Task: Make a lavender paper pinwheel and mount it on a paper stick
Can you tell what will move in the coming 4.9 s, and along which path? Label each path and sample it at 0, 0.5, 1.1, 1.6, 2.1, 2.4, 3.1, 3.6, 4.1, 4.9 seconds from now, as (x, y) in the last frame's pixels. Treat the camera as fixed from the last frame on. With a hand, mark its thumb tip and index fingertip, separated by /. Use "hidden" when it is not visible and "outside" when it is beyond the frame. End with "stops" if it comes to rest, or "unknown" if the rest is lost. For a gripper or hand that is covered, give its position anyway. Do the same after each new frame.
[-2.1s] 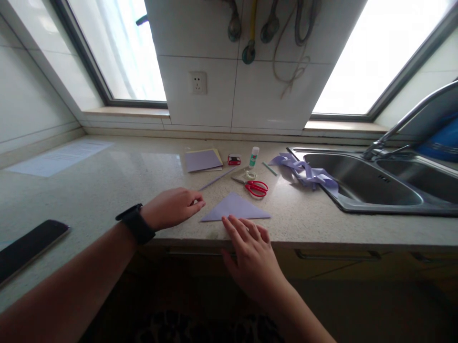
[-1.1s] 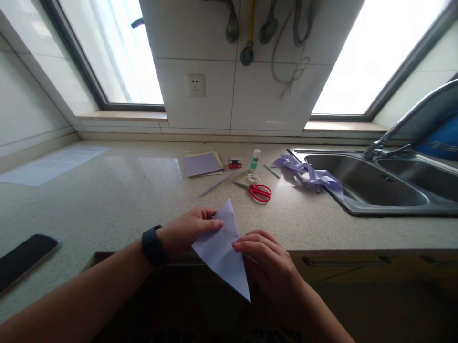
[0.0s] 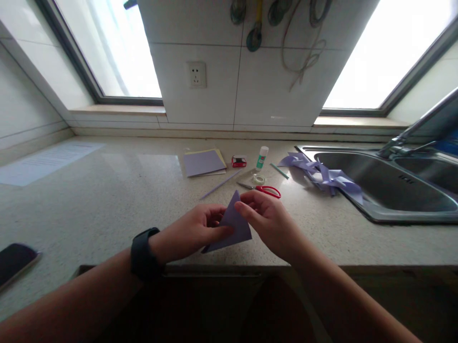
folded lavender paper triangle: (234, 227) (230, 194) (232, 199) (233, 200) (233, 201) (231, 198) (231, 200) stops
left hand: (239, 231)/(243, 222) (233, 201)/(233, 202) (232, 206)/(232, 214) (233, 208)/(233, 216) (232, 208)/(229, 220) (231, 205)/(229, 216) (232, 206)/(232, 217) (232, 206)/(232, 217) (233, 208)/(232, 220) (233, 210)/(230, 221)
right hand: (235, 203)/(233, 205) (225, 176)/(227, 184) (229, 181)/(233, 189) (231, 183)/(234, 191) (230, 183)/(235, 191) (229, 182)/(231, 189) (231, 184)/(233, 192) (231, 184)/(233, 191) stops

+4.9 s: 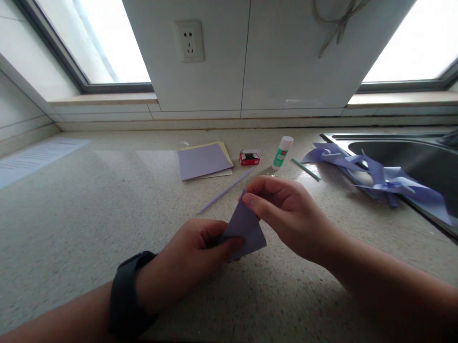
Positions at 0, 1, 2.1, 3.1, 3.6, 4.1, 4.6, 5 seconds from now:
folded lavender paper triangle: (245, 229) (234, 251) (223, 220) (228, 207) (229, 204) (237, 221) (235, 216) (237, 226)
left hand: (244, 242)/(240, 257) (233, 217)/(231, 227) (212, 200)/(214, 209) (199, 183)/(196, 185) (201, 184)/(199, 186) (228, 214)/(228, 204) (220, 208)/(219, 210) (226, 218)/(222, 220)
right hand: (241, 197)/(245, 208) (229, 210)/(230, 214) (231, 205)/(241, 220) (242, 190)/(241, 202) (244, 185)/(243, 196) (249, 203)/(250, 212) (240, 201)/(241, 210) (238, 210)/(241, 218)

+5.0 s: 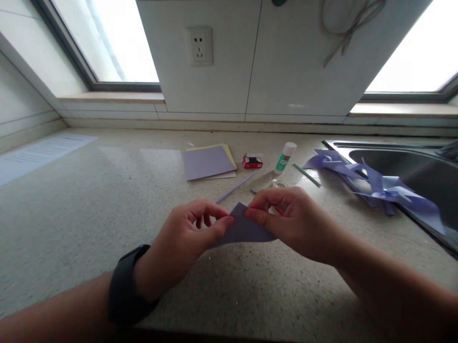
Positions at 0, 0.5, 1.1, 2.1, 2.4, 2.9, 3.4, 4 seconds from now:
folded lavender paper triangle: (241, 227) (232, 219) (227, 209) (237, 205) (237, 205) (235, 204) (230, 220) (238, 218)
left hand: (232, 219)/(227, 220) (226, 207)/(223, 214) (220, 202)/(216, 208) (231, 222)/(231, 222) (231, 221)/(228, 226) (230, 218)/(227, 225) (226, 210)/(224, 224) (226, 208)/(227, 222)
right hand: (243, 212)/(245, 220) (245, 203)/(243, 213) (248, 198)/(253, 213) (252, 192)/(253, 198) (253, 190)/(254, 196) (256, 185)/(263, 194) (251, 206)/(253, 204) (257, 186)/(258, 199)

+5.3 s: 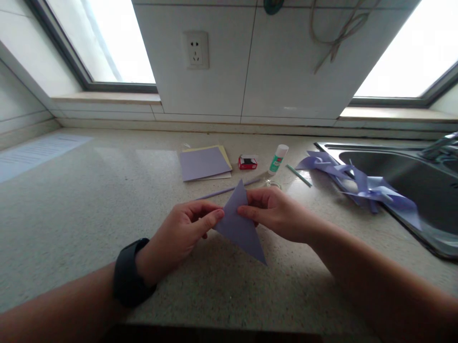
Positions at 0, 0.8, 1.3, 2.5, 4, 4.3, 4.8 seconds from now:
folded lavender paper triangle: (238, 224) (238, 226) (240, 239) (244, 238) (258, 244) (258, 248) (256, 248)
left hand: (224, 212)/(227, 215) (230, 246)/(238, 222) (229, 250)/(236, 221) (229, 272)/(236, 250) (238, 282)/(253, 260) (239, 279)/(254, 263) (236, 277)/(249, 265)
right hand: (235, 210)/(236, 219) (222, 309)/(225, 243) (269, 320)/(255, 267) (272, 322)/(255, 267) (260, 331)/(246, 268) (280, 321)/(264, 268) (300, 268)/(291, 255)

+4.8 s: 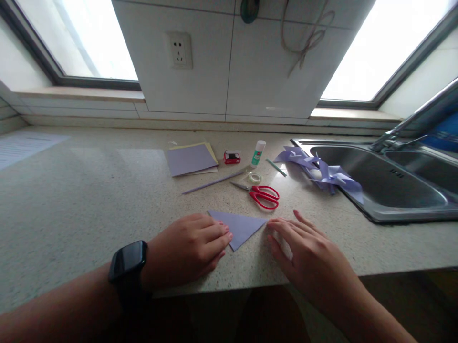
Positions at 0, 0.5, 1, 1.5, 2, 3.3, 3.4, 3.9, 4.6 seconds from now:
folded lavender paper triangle: (239, 227) (230, 230) (222, 230) (214, 199) (225, 179) (228, 182) (230, 187) (223, 205) (211, 182)
red-handled scissors: (258, 193) (258, 193) (264, 182) (239, 168) (253, 171) (256, 181) (256, 187) (251, 203) (287, 186)
left hand: (223, 250)/(234, 241) (227, 253)/(224, 220) (216, 230)/(218, 208) (204, 192)/(203, 182) (215, 181)/(210, 169) (198, 169)/(197, 166) (187, 167)/(205, 168) (232, 211)/(238, 198) (213, 186)/(218, 187)
right hand: (274, 238)/(267, 230) (265, 198)/(267, 200) (273, 192)/(271, 191) (235, 178)/(238, 174) (237, 180)/(239, 179) (246, 196)/(252, 190) (249, 198)/(256, 193) (248, 202)/(248, 200) (301, 197)/(282, 202)

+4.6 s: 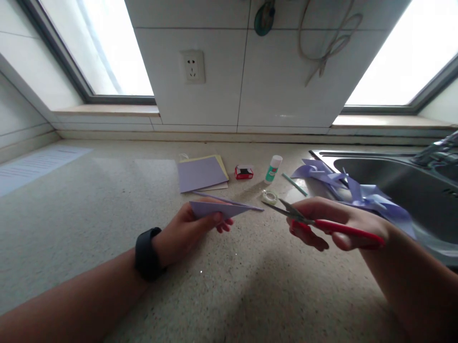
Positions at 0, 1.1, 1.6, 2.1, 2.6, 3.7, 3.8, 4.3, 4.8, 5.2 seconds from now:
folded lavender paper triangle: (220, 209) (213, 209) (214, 208) (213, 205) (213, 206) (229, 231) (228, 234) (233, 240) stops
red-handled scissors: (313, 223) (276, 228) (277, 225) (276, 222) (277, 223) (307, 233) (306, 235) (305, 247) (301, 250) (300, 251)
left hand: (221, 214)/(227, 214) (212, 196)/(219, 224) (210, 194)/(215, 226) (209, 194)/(216, 225) (210, 193)/(216, 224) (230, 239)/(226, 254) (231, 242)/(235, 252) (230, 246)/(245, 248) (232, 247)/(251, 247) (233, 248)/(244, 258)
right hand: (336, 245)/(307, 241) (299, 241)/(280, 258) (303, 236)/(278, 254) (302, 236)/(276, 255) (307, 236)/(279, 255) (336, 251)/(313, 258) (344, 257)/(310, 256) (341, 280)/(312, 261) (329, 278)/(309, 265) (337, 287)/(309, 265)

